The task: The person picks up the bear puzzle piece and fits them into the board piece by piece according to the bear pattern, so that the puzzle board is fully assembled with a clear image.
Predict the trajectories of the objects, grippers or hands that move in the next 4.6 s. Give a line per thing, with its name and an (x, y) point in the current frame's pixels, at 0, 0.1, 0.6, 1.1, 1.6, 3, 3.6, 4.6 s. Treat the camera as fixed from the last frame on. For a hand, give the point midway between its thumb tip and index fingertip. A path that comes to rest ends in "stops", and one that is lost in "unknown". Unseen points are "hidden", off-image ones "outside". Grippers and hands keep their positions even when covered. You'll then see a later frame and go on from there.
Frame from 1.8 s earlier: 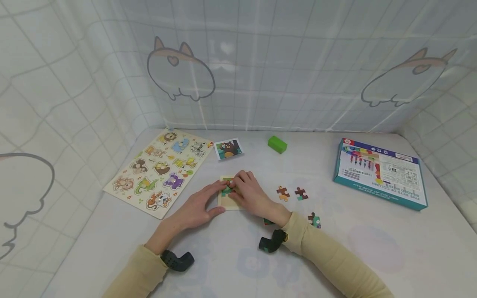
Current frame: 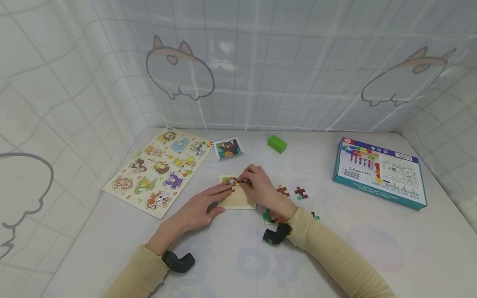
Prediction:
right hand: (233, 183) (233, 183) (233, 184) (249, 187) (278, 187) (279, 195) (280, 195) (271, 192)

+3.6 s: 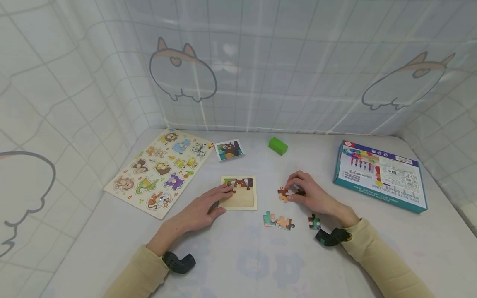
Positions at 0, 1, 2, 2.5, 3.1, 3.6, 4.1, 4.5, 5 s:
brown and orange puzzle piece: (284, 194) (275, 192) (242, 188) (239, 189) stops
right hand: (281, 196) (272, 193) (239, 190) (236, 191) stops

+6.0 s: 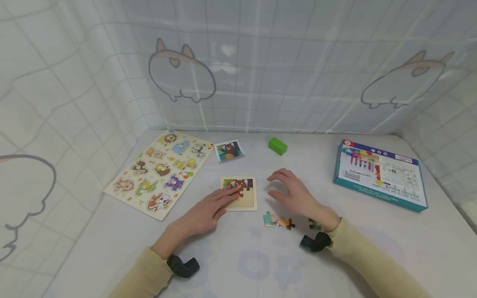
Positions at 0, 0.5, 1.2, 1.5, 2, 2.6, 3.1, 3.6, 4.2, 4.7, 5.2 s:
dark brown and teal puzzle piece: (301, 195) (301, 195) (301, 193) (299, 190) (297, 189) (297, 189) (285, 191) (262, 195) (248, 189) stops
right hand: (262, 188) (293, 187) (292, 197) (294, 191) (296, 192) (295, 192) (285, 194) (260, 197) (245, 191) stops

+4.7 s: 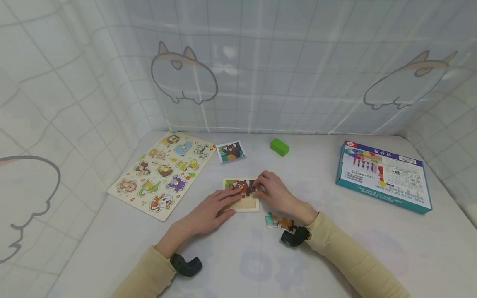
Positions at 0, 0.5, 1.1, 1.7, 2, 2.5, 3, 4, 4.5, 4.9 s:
right hand: (246, 193) (246, 194) (246, 196) (246, 196) (246, 196) (246, 196) (252, 198) (266, 223) stops

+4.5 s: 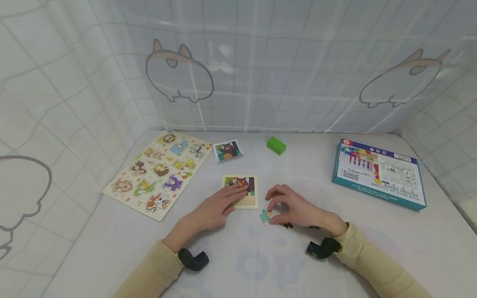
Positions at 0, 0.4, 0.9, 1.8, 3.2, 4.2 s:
teal and orange corner puzzle piece: (267, 217) (267, 216) (266, 216) (257, 202) (232, 195) (234, 196)
right hand: (263, 220) (264, 220) (263, 220) (254, 207) (227, 200) (233, 196)

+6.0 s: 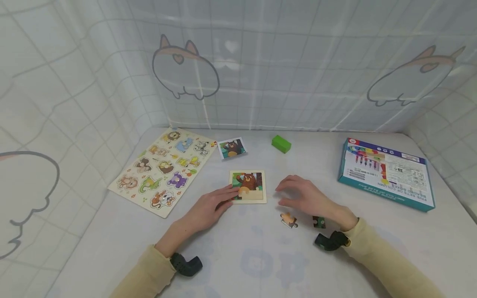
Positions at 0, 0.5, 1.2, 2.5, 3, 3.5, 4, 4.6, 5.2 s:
orange puzzle piece with brown tab: (288, 219) (288, 219) (288, 218) (283, 207) (283, 203) (264, 195) (250, 193) stops
right hand: (272, 199) (281, 206) (281, 224) (282, 210) (282, 207) (263, 199) (248, 196) (244, 196) (244, 197)

